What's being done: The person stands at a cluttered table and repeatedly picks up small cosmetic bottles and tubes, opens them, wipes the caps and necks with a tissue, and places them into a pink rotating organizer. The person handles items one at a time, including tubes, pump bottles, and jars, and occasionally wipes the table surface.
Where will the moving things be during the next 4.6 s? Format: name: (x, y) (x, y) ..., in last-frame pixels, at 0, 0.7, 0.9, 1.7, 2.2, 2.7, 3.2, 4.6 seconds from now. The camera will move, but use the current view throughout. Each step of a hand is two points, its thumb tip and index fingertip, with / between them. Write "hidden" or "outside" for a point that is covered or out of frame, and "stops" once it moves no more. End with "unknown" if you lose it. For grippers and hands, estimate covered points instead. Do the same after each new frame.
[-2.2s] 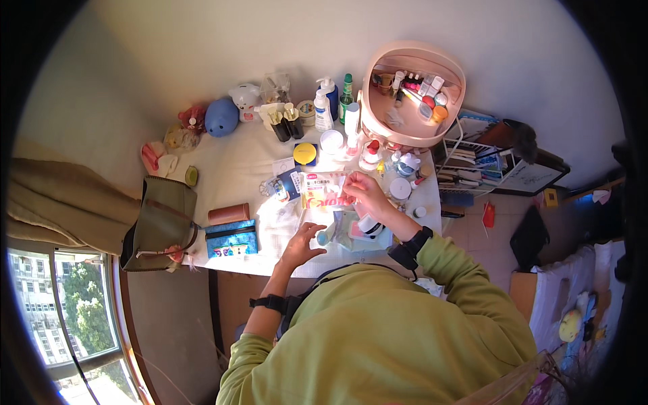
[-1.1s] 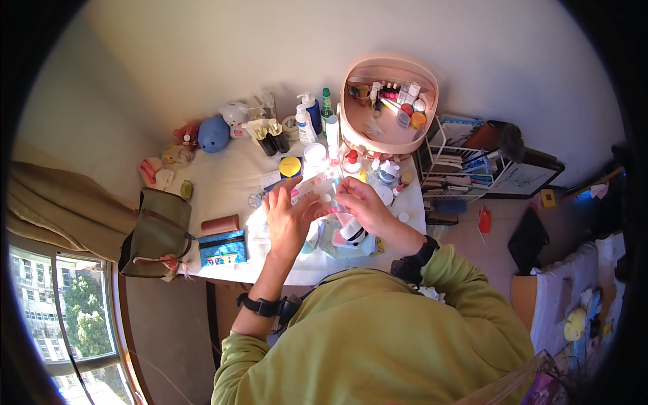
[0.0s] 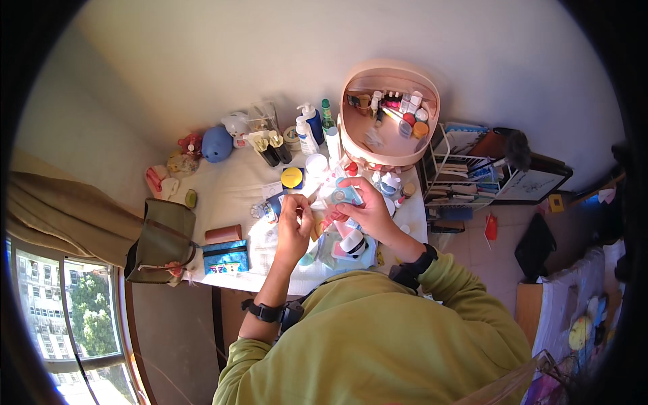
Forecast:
pink and white wet wipes pack: (330, 200) (333, 198) (331, 200) (348, 194) (300, 208) (265, 208) stops
white wet wipe: hidden (316, 210) (316, 212) (256, 194) (232, 225) (266, 227) (296, 222) (239, 248)
left hand: (310, 209)/(307, 206) (321, 216)/(315, 205) (321, 216)/(315, 208) (243, 201)/(249, 188) (216, 233)/(223, 223) (249, 233)/(250, 230) (292, 219)/(290, 217) (226, 251)/(228, 246)
right hand: (339, 206)/(341, 186) (342, 207)/(340, 186) (339, 211)/(335, 192) (358, 194)/(357, 179) (316, 203)/(314, 192) (290, 221)/(289, 216) (302, 220)/(303, 215) (290, 206)/(290, 206)

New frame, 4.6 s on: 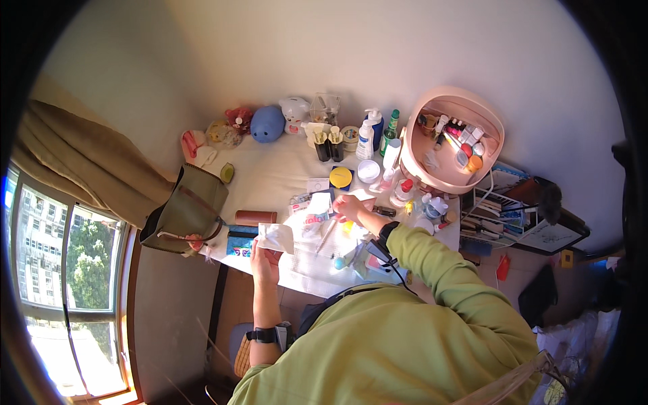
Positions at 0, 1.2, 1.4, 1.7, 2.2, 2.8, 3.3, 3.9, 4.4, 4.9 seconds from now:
white wet wipe: (275, 238) (390, 237) (402, 243) (410, 233) (430, 234) (496, 343) (493, 306) (483, 248) (483, 243) (478, 230)
left hand: (261, 238)/(265, 233) (386, 238)/(389, 230) (387, 233)/(392, 227) (387, 226)/(392, 220) (417, 232)/(421, 222) (433, 358)/(451, 332) (441, 323)/(457, 303) (455, 246)/(455, 243) (476, 229)/(477, 224) (469, 216)/(467, 205)
right hand: (334, 206)/(333, 206) (403, 237)/(404, 236) (421, 232)/(419, 232) (443, 221)/(438, 219) (443, 214)/(440, 216) (539, 303)/(520, 301) (527, 275)/(516, 277) (513, 240)/(509, 239) (488, 240)/(474, 227) (485, 238)/(478, 226)

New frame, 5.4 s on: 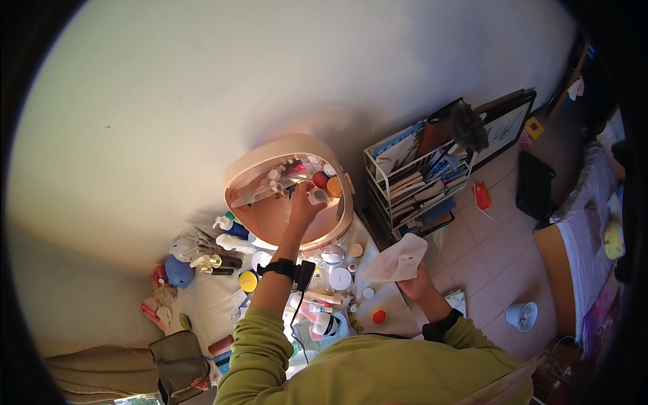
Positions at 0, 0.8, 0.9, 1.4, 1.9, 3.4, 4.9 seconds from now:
white wet wipe: (397, 259) (325, 276) (321, 284) (327, 272) (307, 310) (322, 288) (333, 281)
small clear plastic box: (319, 196) (315, 266) (314, 280) (322, 314) (306, 324) (313, 311) (303, 309)
left hand: (325, 206)/(313, 185) (335, 278)/(326, 260) (328, 289)/(319, 270) (337, 325)/(320, 307) (323, 327)/(306, 314) (322, 327)/(302, 299) (301, 318)/(296, 302)
right hand: (415, 256)/(401, 247) (330, 278)/(326, 259) (326, 283)/(323, 266) (335, 285)/(329, 284) (315, 318)/(313, 312) (326, 300)/(317, 295) (331, 298)/(324, 284)

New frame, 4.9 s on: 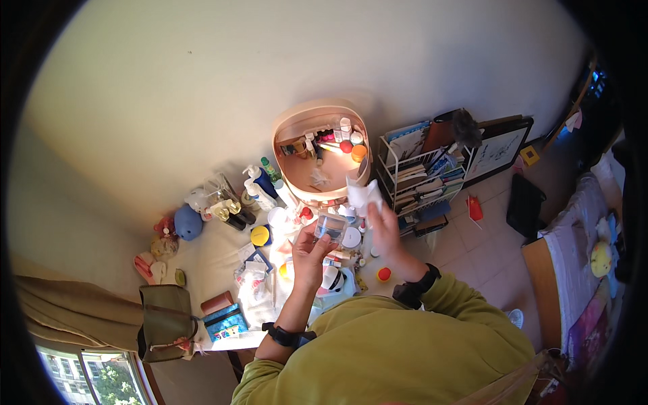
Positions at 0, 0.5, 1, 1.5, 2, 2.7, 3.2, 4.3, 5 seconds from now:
white wet wipe: (363, 196) (347, 197) (319, 222) (314, 234) (362, 225) (388, 231) (395, 232) (357, 253) (357, 227)
small clear plastic box: (330, 229) (332, 233) (327, 240) (277, 261) (246, 272) hidden hidden hidden hidden
small yellow spray bottle with white top: hidden hidden hidden hidden hidden hidden hidden (341, 233) (366, 253)
left hand: (328, 237)/(324, 222) (324, 239)/(323, 229) (328, 243)/(323, 222) (325, 241)/(337, 230) (250, 271)/(252, 278) (285, 258)/(275, 260) (307, 149)/(301, 141) (345, 232)/(344, 227) (361, 260)/(358, 261)
right hand: (361, 211)/(355, 201) (355, 201)/(349, 212) (341, 226)/(333, 211) (334, 236)/(326, 226) (365, 224)/(359, 225) (399, 223)/(392, 228) (408, 226)/(397, 225) (357, 236)/(347, 239) (366, 222)/(360, 218)

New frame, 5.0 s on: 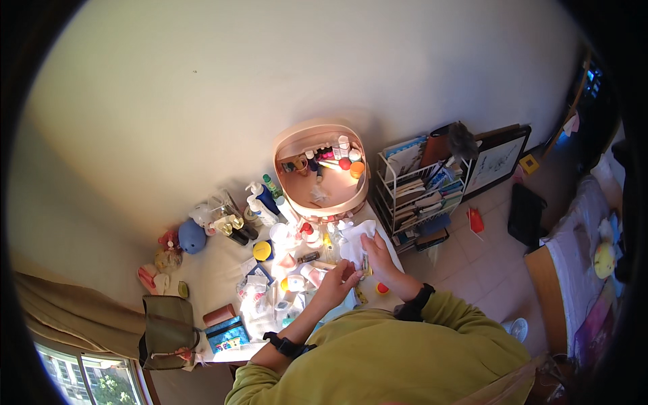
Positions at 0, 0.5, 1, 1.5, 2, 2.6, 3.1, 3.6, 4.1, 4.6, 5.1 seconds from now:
white wet wipe: (355, 241) (356, 246) (366, 244) (382, 234) (343, 262) (350, 257) (348, 254) (350, 252) (352, 245) (347, 238) (354, 240)
small yellow spray bottle with white top: (363, 265) (363, 273) (358, 268) (339, 268) (334, 279) (343, 275) (344, 272) (346, 270) (349, 261) (341, 265) (347, 265)
left hand: (359, 272)/(356, 273) (361, 268)/(366, 274) (355, 270)/(357, 264) (332, 268)/(331, 259) (337, 275)/(344, 277) (342, 270)/(348, 274) (343, 268)/(343, 268) (343, 266)/(347, 269) (349, 267)/(344, 255) (332, 253)/(342, 261) (340, 263)/(350, 277)
right hand: (364, 236)/(358, 232) (367, 235)/(363, 237) (373, 240)/(371, 243) (390, 229)/(381, 235) (345, 263)/(343, 257) (353, 260)/(354, 258) (351, 256)/(354, 256) (351, 252)/(354, 252) (356, 241)/(351, 250) stops

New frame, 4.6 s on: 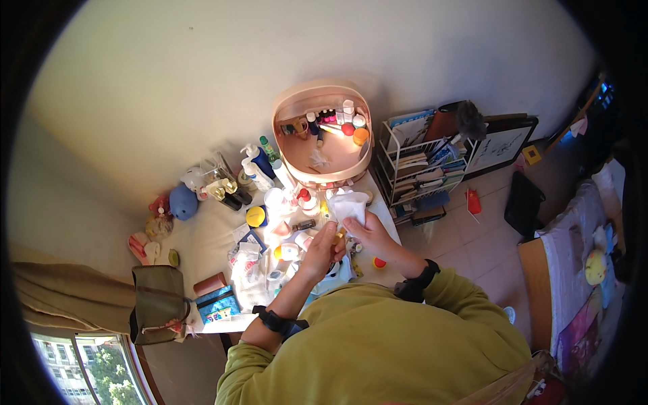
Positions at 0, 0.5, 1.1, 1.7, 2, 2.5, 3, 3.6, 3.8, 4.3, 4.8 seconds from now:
white wet wipe: (348, 208) (355, 210) (347, 214) (351, 214) (351, 216) (347, 217) (355, 210) (359, 212) (379, 191) (355, 209) (360, 207)
left hand: (331, 224)/(341, 232) (340, 235)/(349, 250) (342, 235)/(355, 246) (337, 231)/(350, 253) (335, 234)/(346, 255) (336, 235)/(344, 258) (341, 238)/(354, 251) (336, 238)/(349, 260) (335, 240)/(348, 260) (338, 241)/(350, 259) (343, 240)/(349, 255)
right hand: (350, 216)/(343, 220) (354, 214)/(346, 221) (348, 217)/(341, 224) (353, 217)/(344, 219) (352, 222)/(343, 222) (351, 217)/(343, 222) (357, 206)/(349, 219) (363, 211)/(354, 211) (383, 192)/(370, 190) (352, 215)/(345, 211) (366, 205)/(354, 205)

